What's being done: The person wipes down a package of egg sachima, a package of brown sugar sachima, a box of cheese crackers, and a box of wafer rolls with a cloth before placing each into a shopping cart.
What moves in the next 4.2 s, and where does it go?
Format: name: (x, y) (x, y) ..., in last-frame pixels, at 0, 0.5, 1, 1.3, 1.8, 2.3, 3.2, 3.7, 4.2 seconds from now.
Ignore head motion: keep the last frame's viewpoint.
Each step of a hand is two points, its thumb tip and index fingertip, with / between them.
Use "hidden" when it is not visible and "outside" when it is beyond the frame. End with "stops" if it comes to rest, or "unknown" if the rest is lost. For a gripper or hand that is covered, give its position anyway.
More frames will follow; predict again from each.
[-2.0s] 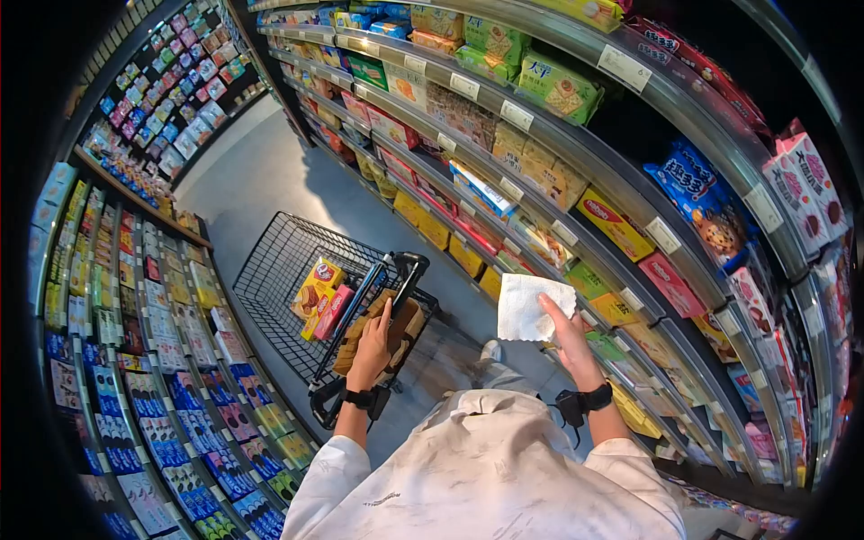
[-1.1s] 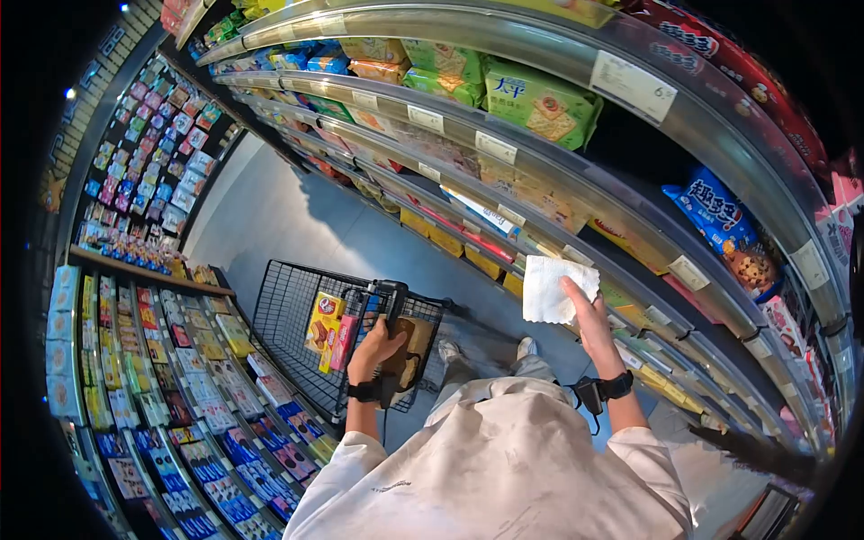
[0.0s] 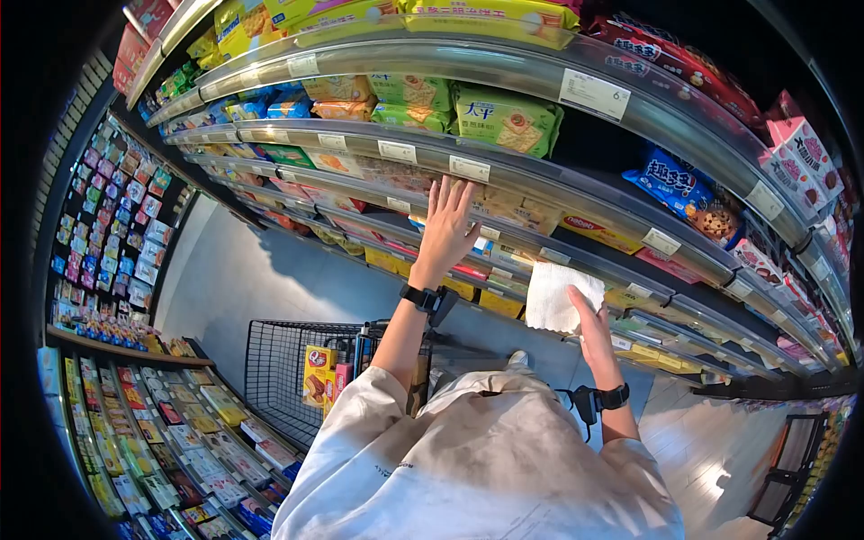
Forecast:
white cloth: (559, 297) (557, 295) (565, 301) (593, 290) (543, 250) (532, 237) (484, 293) (487, 276) (488, 290)
yellow egg sachima package: (516, 209) (505, 208) (504, 219) (506, 226) (474, 279) (473, 288) (433, 254) (428, 253) (427, 261)
left hand: (477, 221)/(473, 181) (484, 215)/(474, 179) (479, 227)/(483, 186) (473, 243)/(497, 205) (454, 304)/(441, 257) (455, 305)/(444, 265) (410, 273)/(389, 247) (405, 274)/(386, 250) (386, 273)/(395, 256)
right hand: (575, 291)/(573, 283) (572, 289)/(567, 283) (581, 298)/(582, 291) (598, 292)/(599, 289) (536, 268)/(532, 254) (526, 253)/(526, 242) (465, 292)/(458, 295) (477, 280)/(486, 251) (483, 268)/(462, 265)

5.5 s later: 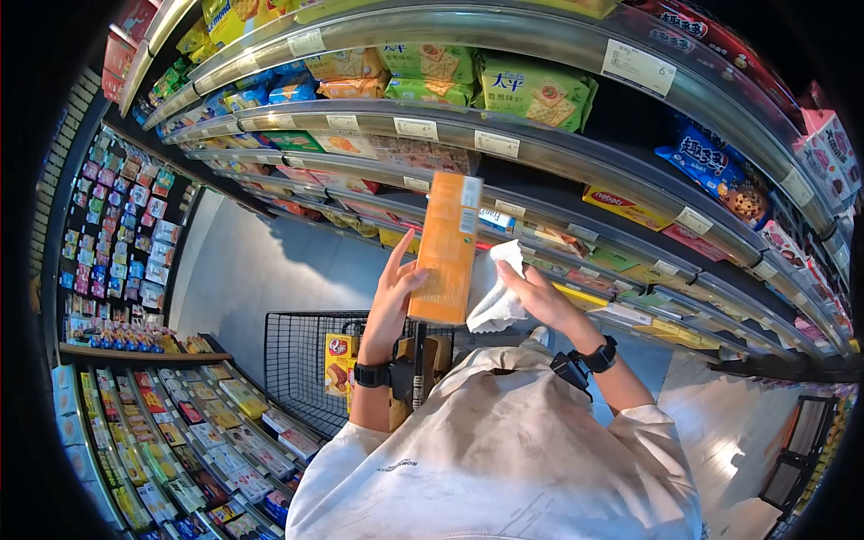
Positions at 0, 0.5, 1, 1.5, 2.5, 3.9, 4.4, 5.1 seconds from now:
white cloth: (497, 289) (500, 275) (541, 228) (543, 226) (502, 213) (470, 274) (484, 273) (468, 264)
yellow egg sachima package: (447, 247) (411, 238) (454, 277) (455, 274) (429, 258) (395, 256) (422, 277) (380, 272)
left hand: (425, 272)/(415, 236) (391, 265)/(391, 236) (405, 312)/(433, 257) (405, 312)/(435, 254) (394, 303)/(412, 252) (348, 303)/(381, 274) (413, 289)/(401, 264) (376, 308)/(372, 281)
right hand: (500, 264)/(490, 273) (514, 263)/(503, 267) (545, 239)/(532, 235) (543, 238)/(523, 231) (490, 248)/(482, 228) (460, 276)/(457, 283) (480, 275)/(471, 271) (468, 277)/(463, 287)

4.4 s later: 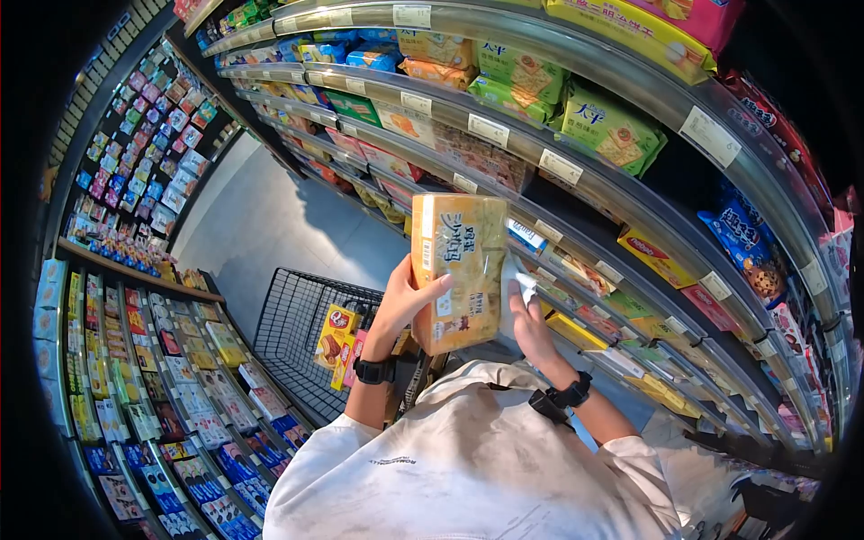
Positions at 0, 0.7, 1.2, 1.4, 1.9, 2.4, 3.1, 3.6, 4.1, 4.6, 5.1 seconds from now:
white cloth: (517, 283) (507, 271) (556, 243) (529, 247) (554, 241) (516, 287) (550, 247) (499, 305) (497, 318) (509, 286) (516, 285)
yellow egg sachima package: (459, 271) (420, 255) (479, 274) (480, 283) (491, 281) (417, 258) (442, 258) (412, 250) (431, 259) (431, 286) (477, 278)
left hand: (450, 280)/(440, 254) (408, 289)/(408, 262) (459, 332)/(443, 279) (470, 327)/(454, 280) (469, 328)/(454, 280) (396, 309)/(401, 278) (431, 289)/(408, 260) (376, 280)/(383, 254) (393, 304)/(404, 260) (395, 270)/(432, 252) (441, 276)/(423, 235)
right hand: (515, 285)/(504, 279) (506, 283)/(494, 292) (574, 250)/(546, 241) (532, 279)/(525, 244) (555, 266)/(545, 248) (530, 275)/(505, 283) (553, 256)/(539, 251) (513, 283)/(499, 288) (528, 279)/(508, 272) (513, 282)/(482, 287) (511, 289)/(495, 288)

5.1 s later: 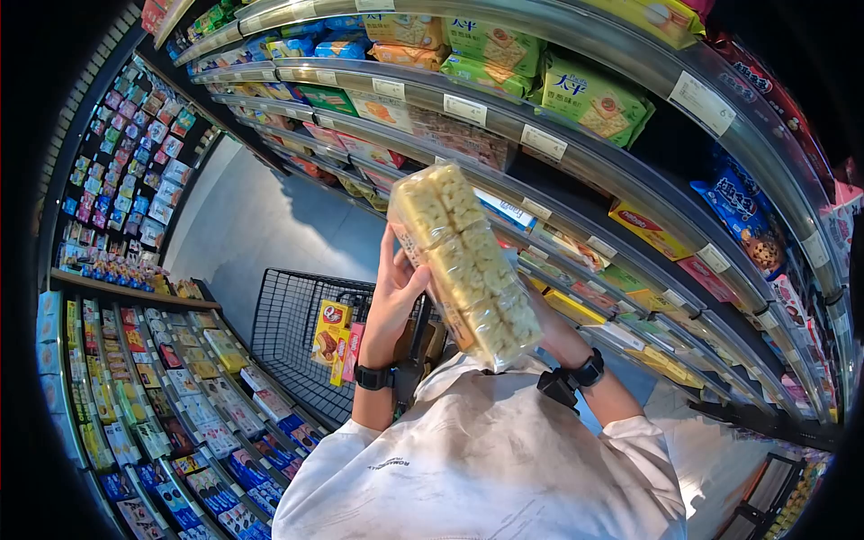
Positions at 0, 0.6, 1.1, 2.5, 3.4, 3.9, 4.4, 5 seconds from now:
white cloth: (505, 268) (513, 267) (539, 232) (523, 264) (524, 258) (521, 215) (449, 283) (452, 286)
yellow egg sachima package: (463, 265) (450, 255) (472, 282) (442, 275) (465, 268) (471, 291) (399, 266) (392, 265)
left hand: (425, 266)/(404, 224) (405, 242)/(420, 226) (462, 320)/(449, 250) (404, 309)/(416, 257) (458, 269)/(410, 230) (441, 295)/(435, 236) (335, 260)/(380, 235) (347, 262)/(385, 241)
right hand: (500, 274)/(484, 273) (515, 254)/(497, 257) (546, 222)/(526, 217) (526, 251)/(504, 250) (516, 246)/(488, 238) (523, 227)/(497, 222) (464, 320)/(438, 289) (460, 306)/(449, 285)

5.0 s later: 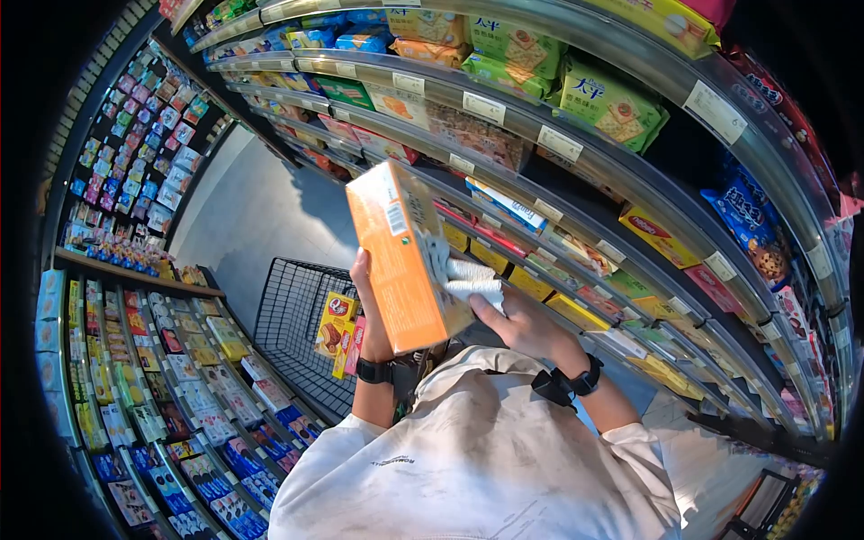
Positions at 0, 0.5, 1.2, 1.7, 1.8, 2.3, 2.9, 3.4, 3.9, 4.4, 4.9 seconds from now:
white cloth: (464, 279) (514, 256) (511, 233) (506, 248) (522, 248) (525, 240) (514, 233) (449, 268) (433, 241) (400, 292) (339, 313)
yellow egg sachima package: (405, 256) (451, 260) (441, 256) (415, 245) (440, 255) (439, 279) (431, 268) (390, 255) (356, 277) (289, 311) (303, 330)
left hand: (361, 251)/(399, 233) (440, 255)/(399, 234) (425, 254)/(404, 225) (404, 253)/(376, 224) (426, 268)/(391, 226) (424, 289)/(419, 246) (401, 278)/(433, 265) (394, 262)/(386, 232) (383, 278)/(374, 243) (321, 302)/(305, 284) (342, 325)/(325, 304)
right hand: (472, 300)/(461, 279) (505, 255)/(476, 258) (507, 245)/(493, 237) (503, 253)/(488, 253) (505, 251)/(488, 249) (517, 247)/(494, 242) (509, 239)/(492, 231) (458, 294)/(446, 271) (430, 267)/(427, 247) (402, 290)/(406, 283) (364, 334)/(336, 318)

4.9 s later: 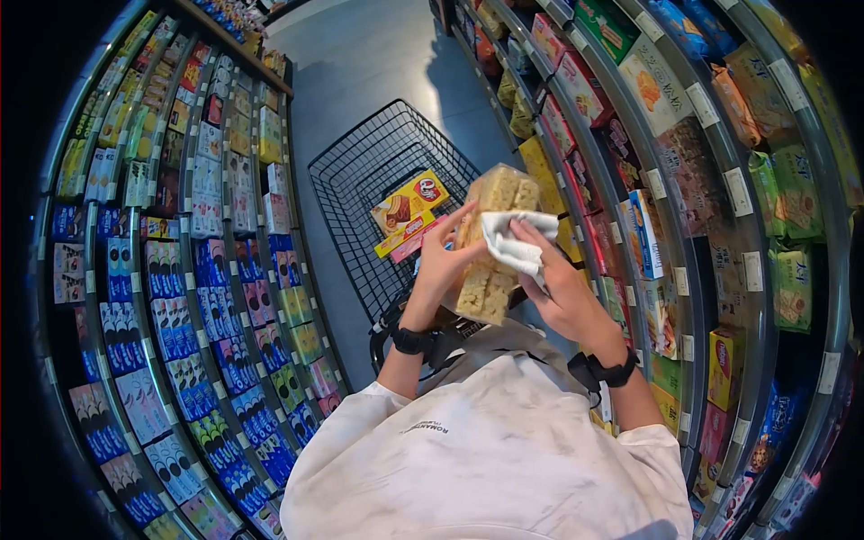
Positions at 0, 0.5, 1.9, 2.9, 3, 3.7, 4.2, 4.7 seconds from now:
white cloth: (516, 240) (545, 276) (528, 284) (510, 278) (510, 274) (546, 241) (636, 216) (710, 213)
yellow egg sachima package: (491, 243) (380, 229) (362, 241) (352, 206) (345, 202) (355, 146) stops
black wire shopping cart: (402, 216) (402, 216) (402, 216) (402, 216) (402, 216) (402, 216) (407, 165) (417, 146)
left hand: (494, 247)/(479, 206) (361, 210)/(366, 209) (363, 247)/(360, 241) (362, 215)/(324, 205) (362, 213)/(321, 198) (478, 280)/(482, 210) (450, 233)/(465, 196) (448, 182)/(458, 161)
right hand: (525, 283)/(510, 244) (559, 288)/(548, 286) (541, 299)/(547, 319) (521, 283)/(518, 291) (521, 280)/(516, 284) (561, 247)/(554, 255) (647, 224)/(633, 218) (708, 224)/(716, 214)

